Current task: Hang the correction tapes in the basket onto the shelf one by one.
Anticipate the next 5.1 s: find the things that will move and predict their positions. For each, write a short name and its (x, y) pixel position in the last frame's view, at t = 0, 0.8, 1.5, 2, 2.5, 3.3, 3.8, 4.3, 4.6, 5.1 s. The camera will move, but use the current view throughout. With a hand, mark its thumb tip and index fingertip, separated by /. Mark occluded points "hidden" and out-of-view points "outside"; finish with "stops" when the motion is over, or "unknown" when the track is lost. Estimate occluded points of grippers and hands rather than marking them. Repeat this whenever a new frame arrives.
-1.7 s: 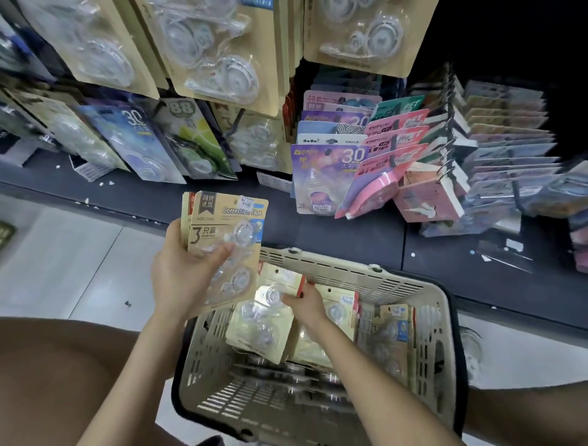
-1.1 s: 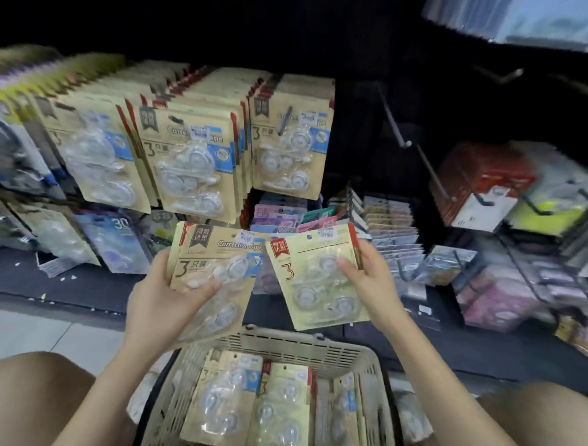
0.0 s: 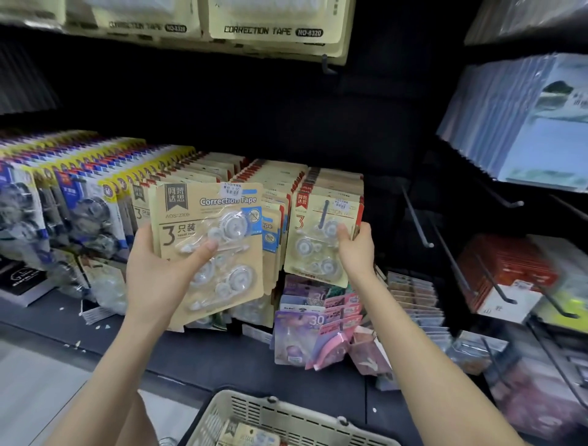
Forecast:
red-label correction tape pack: (322, 236) (326, 216) (326, 216) (326, 216) (326, 216) hidden hidden hidden hidden hidden
blue-label correction tape pack: (210, 250) (278, 279) (329, 289) (328, 281) (326, 275) (323, 241) (325, 217) (325, 217) hidden hidden
red-label correction tape pack: hidden (211, 275) (206, 268) (205, 269) (208, 268) (234, 264) (317, 293) (318, 276) (323, 252) (323, 246)
left hand: (218, 240)/(187, 218) (239, 249)/(231, 230) (196, 246)/(184, 229) (194, 247)/(183, 231) (197, 245)/(186, 231) (232, 251)/(216, 229) (256, 253)/(245, 230) (262, 254)/(251, 207) stops
right hand: (341, 222)/(346, 224) (288, 274)/(308, 252) (340, 285)/(351, 268) (336, 274)/(350, 258) (334, 271)/(350, 256) (334, 245)/(346, 242) (330, 266)/(340, 247) (331, 250)/(341, 236) (332, 239)/(340, 233) (339, 243)/(358, 252)

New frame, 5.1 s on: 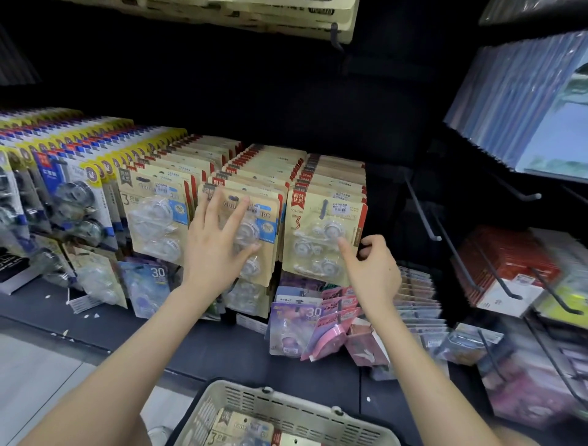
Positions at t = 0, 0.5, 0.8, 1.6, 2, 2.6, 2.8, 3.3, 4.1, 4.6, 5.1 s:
red-label correction tape pack: hidden outside outside outside outside (199, 429) (177, 417) (187, 409) (228, 300) (216, 234) (219, 225)
red-label correction tape pack: hidden hidden hidden hidden hidden (169, 420) (143, 405) (158, 393) (185, 275) (161, 215) (167, 206)
blue-label correction tape pack: hidden outside outside outside outside outside outside outside (342, 324) (321, 273) (315, 262)
left hand: (258, 245)/(244, 197) (218, 412)/(202, 391) outside/(189, 411) outside/(189, 411) (217, 438)/(192, 416) (202, 421)/(183, 407) (179, 406)/(157, 397) (189, 406)/(168, 388) (230, 307)/(198, 271) (220, 239)/(182, 204) (225, 229)/(188, 193)
right hand: (340, 234)/(359, 244) (322, 442)/outside outside outside outside/(308, 434) (256, 432)/(261, 441) outside outside/(249, 437) (355, 290)/(355, 277) (334, 239)/(332, 234) (332, 240)/(330, 236)

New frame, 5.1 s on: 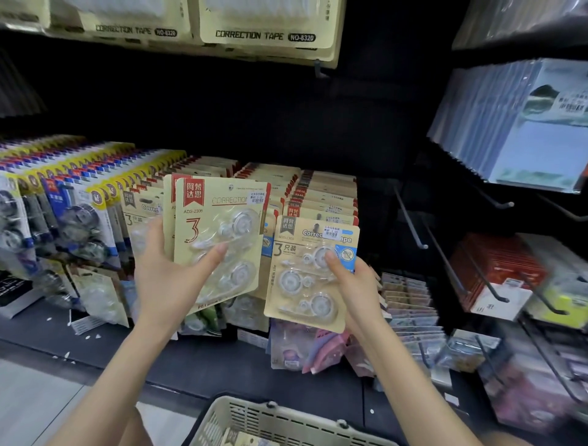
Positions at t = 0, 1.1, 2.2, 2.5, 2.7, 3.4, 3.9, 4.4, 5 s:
red-label correction tape pack: (219, 241) (279, 272) (315, 260) (318, 253) (318, 253) hidden hidden hidden hidden
red-label correction tape pack: (170, 225) (214, 271) (207, 264) (251, 290) (292, 303) (315, 277) (313, 267) (304, 294) (304, 294)
blue-label correction tape pack: (311, 273) (344, 227) hidden hidden hidden hidden hidden hidden hidden
left hand: (225, 245)/(190, 213) (237, 258)/(218, 240) (199, 257)/(186, 236) (245, 290)/(229, 266) (279, 307)/(269, 275) (259, 249)/(244, 211) (256, 250)/(242, 214) (218, 406)/(205, 392) outside/(183, 431)
right hand: (326, 251)/(324, 248) (296, 268)/(314, 252) (324, 265)/(343, 262) (313, 270)/(328, 260) (308, 285)/(320, 252) (322, 255)/(341, 233) (327, 268)/(354, 274) (318, 438)/outside outside

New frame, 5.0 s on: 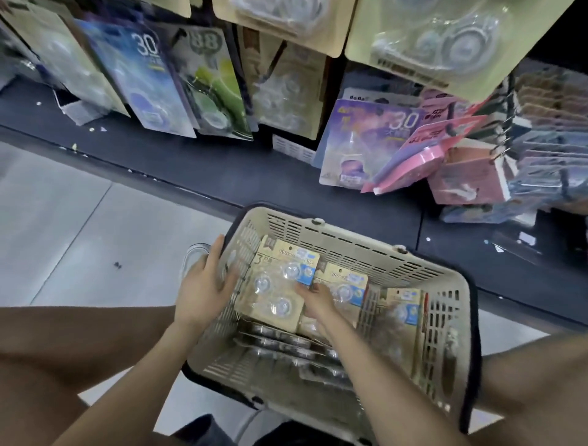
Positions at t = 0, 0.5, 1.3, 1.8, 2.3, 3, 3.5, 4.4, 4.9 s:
blue-label correction tape pack: (278, 287) (281, 287) (300, 293) (285, 282) (295, 245) hidden hidden hidden hidden
red-label correction tape pack: hidden hidden (269, 252) (252, 244) (265, 188) hidden hidden hidden hidden
blue-label correction tape pack: hidden hidden hidden (345, 349) (411, 291) outside outside hidden hidden
left hand: (237, 266)/(219, 235) (239, 268)/(219, 235) (296, 295)/(282, 271) (284, 283)/(265, 261) (285, 252)/(267, 228) unknown
right hand: (292, 283)/(295, 285) (282, 292)/(290, 275) (331, 343)/(328, 309) (344, 338)/(341, 343) (421, 263)/(421, 278) outside outside unknown

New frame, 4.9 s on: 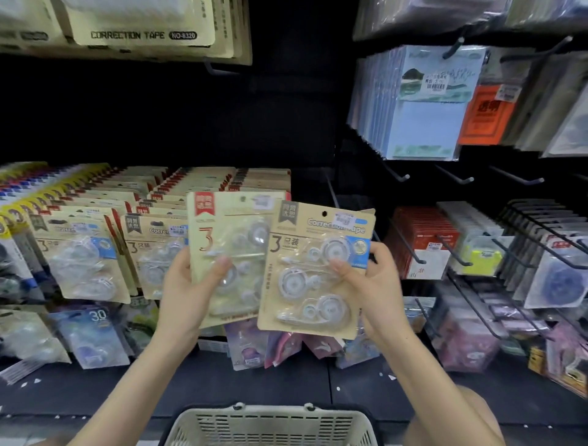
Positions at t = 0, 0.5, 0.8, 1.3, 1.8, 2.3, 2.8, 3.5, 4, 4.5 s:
blue-label correction tape pack: (314, 270) (349, 277) (339, 266) (327, 227) (328, 209) (334, 196) (334, 196) (334, 196) (334, 196) hidden
red-label correction tape pack: (234, 257) (230, 245) (235, 239) (241, 225) (248, 219) (270, 240) (347, 270) (342, 273) (328, 227) (327, 215)
left hand: (229, 259)/(222, 240) (220, 241)/(212, 227) (225, 236)/(218, 220) (232, 222)/(223, 208) (243, 216)/(231, 203) (257, 245)/(251, 222) (262, 243)/(255, 233) (261, 250)/(253, 219) (265, 256)/(255, 219) (266, 257)/(257, 218)
right hand: (328, 262)/(346, 247) (361, 254)/(375, 246) (360, 243)/(364, 241) (345, 214)/(347, 212) (348, 201)/(360, 202) (338, 222)/(351, 208) (361, 244)/(370, 222) (360, 245)/(367, 231) (348, 211)/(344, 208) (347, 210)/(342, 215)

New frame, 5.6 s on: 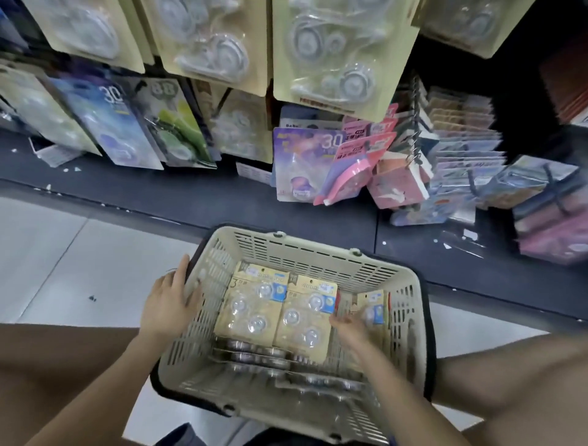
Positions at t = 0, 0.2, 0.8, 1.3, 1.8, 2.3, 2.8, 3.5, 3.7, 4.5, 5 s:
bunch of blue-label correction tape packs: (307, 319) (307, 318) (308, 314) (294, 277) (206, 254) (198, 249) (208, 231) (318, 72) outside outside outside
blue-label correction tape pack: (252, 306) (252, 306) (252, 306) (252, 306) (252, 306) (245, 300) (286, 258) outside outside outside outside
left hand: (200, 285)/(183, 260) (202, 283)/(188, 257) (204, 283)/(187, 255) (223, 268)/(206, 253) (212, 253)/(188, 238) (201, 250)/(176, 230) (210, 236)/(184, 212) (317, 102)/(273, 16) (348, 5)/outside outside outside
right hand: (324, 315)/(336, 320) (317, 317)/(324, 318) (309, 313)/(316, 301) (300, 283)/(305, 266) (276, 286)/(289, 285) (258, 294)/(262, 292) (303, 262)/(302, 252) outside/(583, 43) outside outside outside

